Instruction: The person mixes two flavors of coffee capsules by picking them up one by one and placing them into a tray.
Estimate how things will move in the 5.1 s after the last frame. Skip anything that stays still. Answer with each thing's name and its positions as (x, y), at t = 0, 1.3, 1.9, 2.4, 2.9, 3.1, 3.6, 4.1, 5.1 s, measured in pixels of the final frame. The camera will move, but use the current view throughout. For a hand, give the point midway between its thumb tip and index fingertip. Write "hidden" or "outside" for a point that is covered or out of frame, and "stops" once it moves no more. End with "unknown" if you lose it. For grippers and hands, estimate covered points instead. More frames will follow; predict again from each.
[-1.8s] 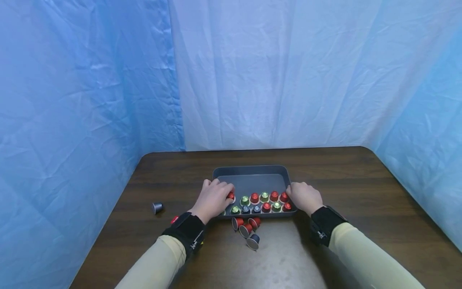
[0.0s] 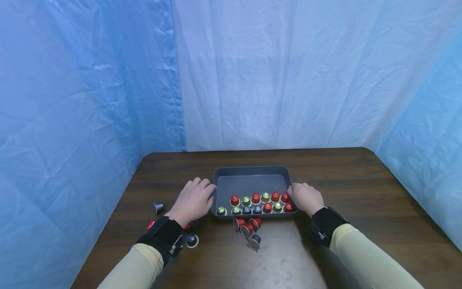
dark blue coffee capsule: (159, 208) hidden hidden hidden hidden hidden hidden (194, 193) (206, 189)
left hand: (213, 194) (174, 201) (167, 205) (165, 208) (173, 203) (177, 200) (187, 195) (195, 194) (208, 190)

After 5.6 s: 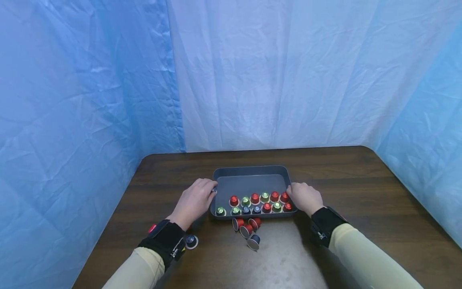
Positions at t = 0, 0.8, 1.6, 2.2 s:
dark blue coffee capsule: (214, 189) (222, 197) (222, 201) hidden
left hand: (216, 190) (223, 196) (222, 201) (233, 207)

